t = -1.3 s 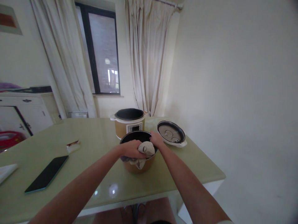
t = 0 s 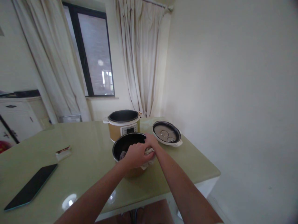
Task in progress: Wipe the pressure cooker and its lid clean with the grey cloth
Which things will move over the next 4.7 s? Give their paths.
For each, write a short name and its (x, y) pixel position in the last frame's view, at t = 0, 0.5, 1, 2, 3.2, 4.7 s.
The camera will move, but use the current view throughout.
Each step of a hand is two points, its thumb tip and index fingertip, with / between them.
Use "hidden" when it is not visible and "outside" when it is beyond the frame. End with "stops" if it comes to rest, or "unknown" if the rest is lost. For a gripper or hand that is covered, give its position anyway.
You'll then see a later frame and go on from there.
grey cloth: (147, 158) (136, 166) (139, 167) (144, 164) (154, 164) (133, 150)
orange inner pot with black lining: (131, 153) (132, 152) (134, 151) (139, 150) hidden (142, 150)
left hand: (152, 151)/(148, 151) (135, 172)/(137, 154) (138, 170)/(136, 159) (144, 166)/(140, 158) (155, 164)/(148, 157) (130, 149)/(127, 146)

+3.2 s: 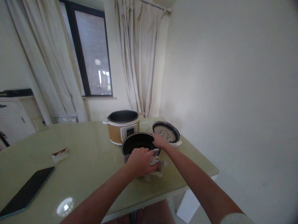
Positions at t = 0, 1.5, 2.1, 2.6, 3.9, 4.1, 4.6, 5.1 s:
grey cloth: (156, 164) (134, 151) (132, 162) (123, 152) (126, 162) (129, 162) (123, 156) (132, 167)
left hand: (156, 165)/(149, 157) (131, 150)/(128, 147) (128, 160)/(127, 158) (127, 147)/(127, 143) (124, 155)/(122, 152) (128, 160)/(123, 154) (126, 146)/(125, 146) (127, 161)/(126, 160)

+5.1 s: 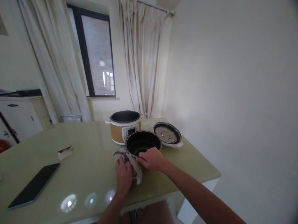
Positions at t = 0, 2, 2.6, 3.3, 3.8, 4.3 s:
grey cloth: (133, 167) (127, 170) (122, 165) (134, 179) (123, 157) (149, 191)
left hand: (128, 161)/(127, 159) (119, 163)/(119, 160) (124, 151)/(125, 148) (128, 164)/(127, 158) (125, 145)/(126, 143) (147, 175)/(149, 168)
right hand: (137, 159)/(143, 159) (129, 162)/(137, 164) (128, 166)/(138, 161) (129, 164)/(138, 161) (132, 163)/(141, 159) (138, 153)/(137, 156)

